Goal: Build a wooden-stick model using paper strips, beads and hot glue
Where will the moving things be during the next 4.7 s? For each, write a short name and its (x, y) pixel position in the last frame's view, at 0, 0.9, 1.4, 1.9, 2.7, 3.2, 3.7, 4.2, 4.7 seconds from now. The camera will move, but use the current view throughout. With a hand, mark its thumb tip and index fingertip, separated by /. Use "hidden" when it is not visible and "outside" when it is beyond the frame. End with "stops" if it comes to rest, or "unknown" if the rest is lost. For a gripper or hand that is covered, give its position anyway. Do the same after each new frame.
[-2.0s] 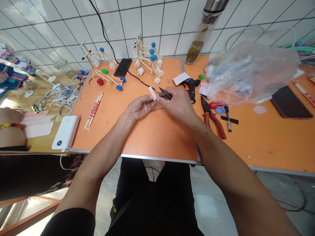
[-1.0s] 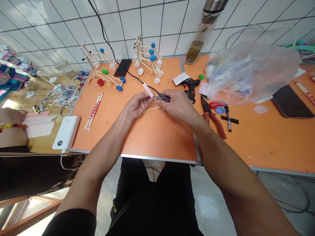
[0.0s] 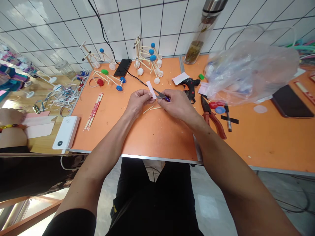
left hand: (155, 93)/(151, 95) (158, 91)/(153, 97) (157, 92)/(152, 96) (159, 93)/(153, 97) (159, 95)/(154, 98) (159, 94)/(154, 98) (160, 95)/(153, 97) (161, 90)/(153, 97) (160, 91)/(153, 97)

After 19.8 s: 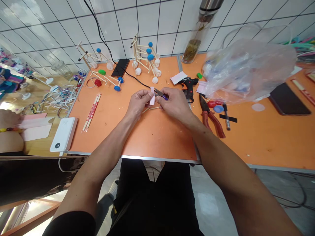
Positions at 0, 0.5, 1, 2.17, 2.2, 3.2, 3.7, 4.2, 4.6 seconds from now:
purple-handled thread snips: (161, 94) (162, 94) (165, 92) (168, 93) (168, 93) (166, 94) stops
left hand: (157, 90)/(152, 97) (157, 92)/(151, 90) (154, 92)/(148, 96) (156, 85)/(152, 93) (156, 85)/(151, 93) (153, 93)/(148, 97) (156, 86)/(150, 92) stops
right hand: (158, 98)/(160, 102) (158, 98)/(159, 102) (159, 97)/(163, 99) (152, 92)/(160, 92) (152, 92)/(159, 92) (150, 95)/(159, 96) (154, 99)/(160, 92) (151, 102)/(157, 96) (152, 102)/(158, 95)

